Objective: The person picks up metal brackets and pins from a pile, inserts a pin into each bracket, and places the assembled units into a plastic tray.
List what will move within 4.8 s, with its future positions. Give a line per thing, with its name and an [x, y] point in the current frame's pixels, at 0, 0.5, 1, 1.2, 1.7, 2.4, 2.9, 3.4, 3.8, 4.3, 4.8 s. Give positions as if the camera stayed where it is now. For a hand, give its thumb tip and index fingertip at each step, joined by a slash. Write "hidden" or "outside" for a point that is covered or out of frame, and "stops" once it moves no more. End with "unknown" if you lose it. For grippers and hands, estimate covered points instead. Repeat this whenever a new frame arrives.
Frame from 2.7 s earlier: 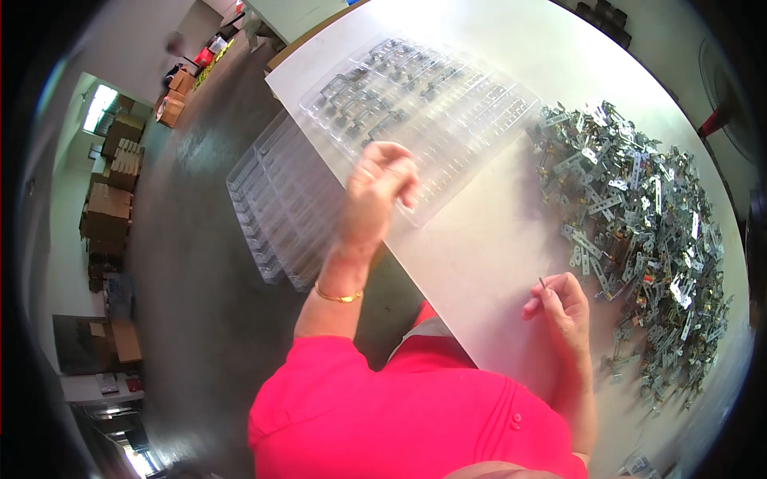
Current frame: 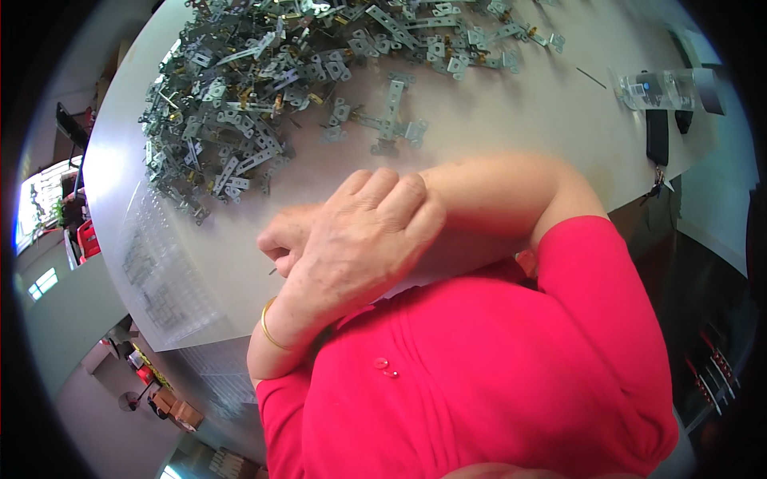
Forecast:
thin metal pin: hidden hidden hidden [285, 271] [209, 164] [209, 144] [197, 153] [168, 130] [193, 156] [189, 147] [218, 159]
flat metal bracket: [393, 110] [404, 107] [348, 60] [220, 107] [214, 169] [217, 153] [212, 152] [200, 163] [189, 170] [199, 167] [210, 166]
left hand: [412, 223]/[415, 210] [399, 112]/[367, 121] [341, 79]/[336, 86] [206, 104]/[238, 90] [192, 153]/[218, 150] [200, 152]/[222, 150] [208, 155]/[221, 149] [182, 162]/[204, 157] [174, 170]/[194, 166] [181, 172]/[202, 161] [195, 174]/[219, 166]

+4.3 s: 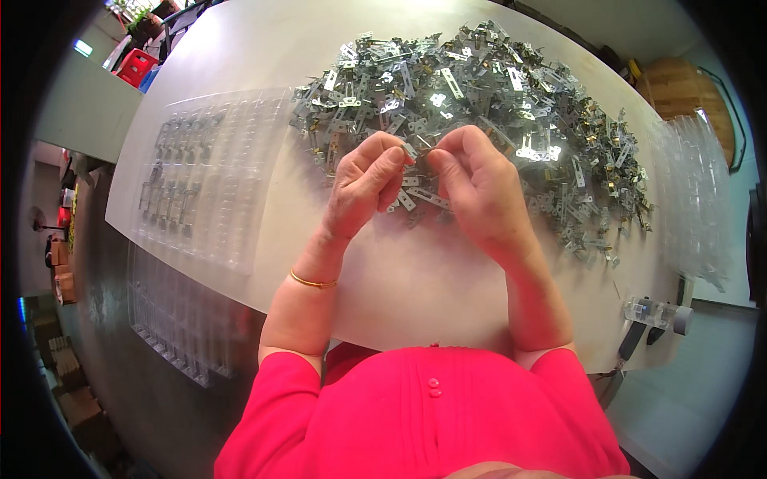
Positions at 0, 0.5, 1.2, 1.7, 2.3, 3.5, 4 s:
thin metal pin: [424, 143] [447, 181] [455, 148] [461, 123] [429, 135] [424, 155] hidden
flat metal bracket: [406, 159] [422, 172] [416, 157] [411, 142] [398, 150] [426, 165] [441, 182]
left hand: [390, 144]/[405, 156] [409, 164]/[417, 177] [402, 147]/[415, 170] [394, 152]/[412, 113] [376, 139]/[409, 127] [417, 156]/[424, 155] [442, 174]/[444, 170]
right hand: [439, 154]/[441, 154] [446, 159]/[434, 167] [440, 171]/[441, 165] [476, 122]/[465, 126] [446, 145]/[442, 145] [440, 163]/[428, 148] [443, 162]/[441, 154]

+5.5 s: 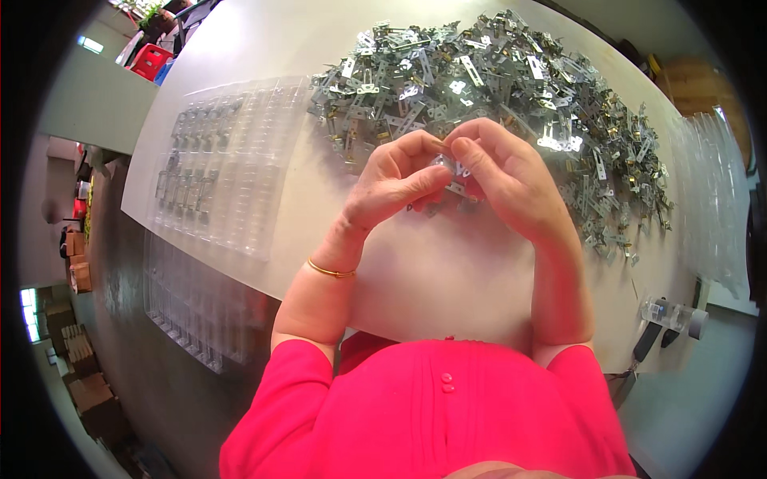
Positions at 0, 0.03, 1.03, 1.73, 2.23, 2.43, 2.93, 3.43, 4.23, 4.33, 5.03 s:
thin metal pin: [441, 144] [441, 143] [450, 137] [477, 110] [448, 131] [453, 131] [442, 142] [482, 120] [505, 101] [480, 124] [352, 252]
flat metal bracket: [448, 168] [451, 168] [457, 162] [455, 145] [440, 133] [444, 132] [434, 137] [467, 172] hidden hidden [203, 196]
left hand: [446, 168]/[450, 157] [449, 172]/[451, 159] [458, 177]/[448, 148] [439, 165]/[457, 119] [441, 158]/[430, 94] [449, 162]/[433, 97] [443, 158]/[435, 105] [463, 192]/[475, 128] [442, 131]/[435, 116] [407, 110]/[402, 102] [206, 196]/[201, 193]
right hand: [464, 145]/[454, 149] [462, 146]/[453, 151] [466, 141]/[464, 144] [490, 115]/[489, 107] [468, 140]/[462, 132] [470, 144]/[473, 139] [459, 151]/[474, 152] [497, 127]/[491, 125] [511, 121]/[507, 113] [479, 137]/[474, 130] [367, 253]/[367, 249]

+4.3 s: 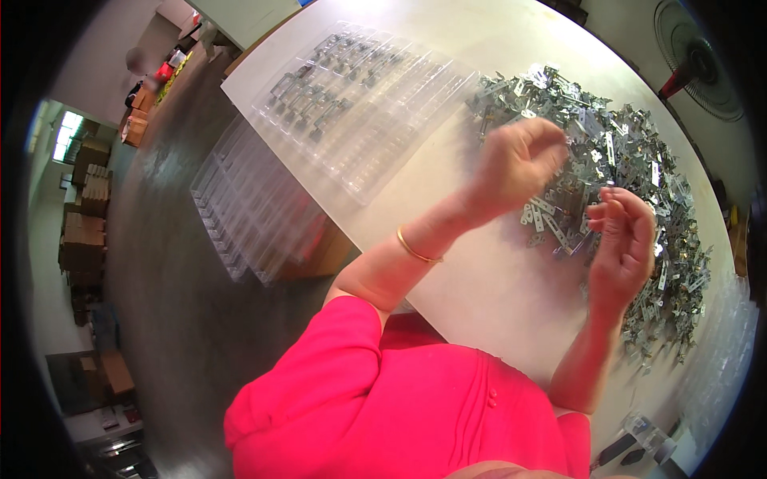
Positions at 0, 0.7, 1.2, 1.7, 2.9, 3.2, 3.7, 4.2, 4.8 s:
thin metal pin: [612, 195] [450, 240] [448, 241] [449, 240] hidden hidden hidden hidden hidden
flat metal bracket: hidden [328, 116] [343, 118] [343, 120] [352, 127] stops
flat metal bracket: [592, 310] [592, 310] [592, 310] [592, 310] [592, 310] [592, 310] [588, 327] [636, 235] [565, 152]
left hand: [564, 152]/[562, 143] [331, 117]/[325, 112] [342, 126]/[337, 121] [343, 127]/[336, 127] [553, 229]/[557, 228] [579, 288]/[586, 289] [581, 315]/[581, 315] [642, 240]/[635, 233] [572, 159]/[569, 144]
right hand: [610, 204]/[609, 197] [461, 247]/[465, 244] [462, 248]/[465, 244] [461, 247]/[465, 244] [444, 245]/[438, 241] [446, 250]/[439, 246] [421, 240]/[415, 236] [431, 241]/[425, 234] [567, 196]/[567, 193]

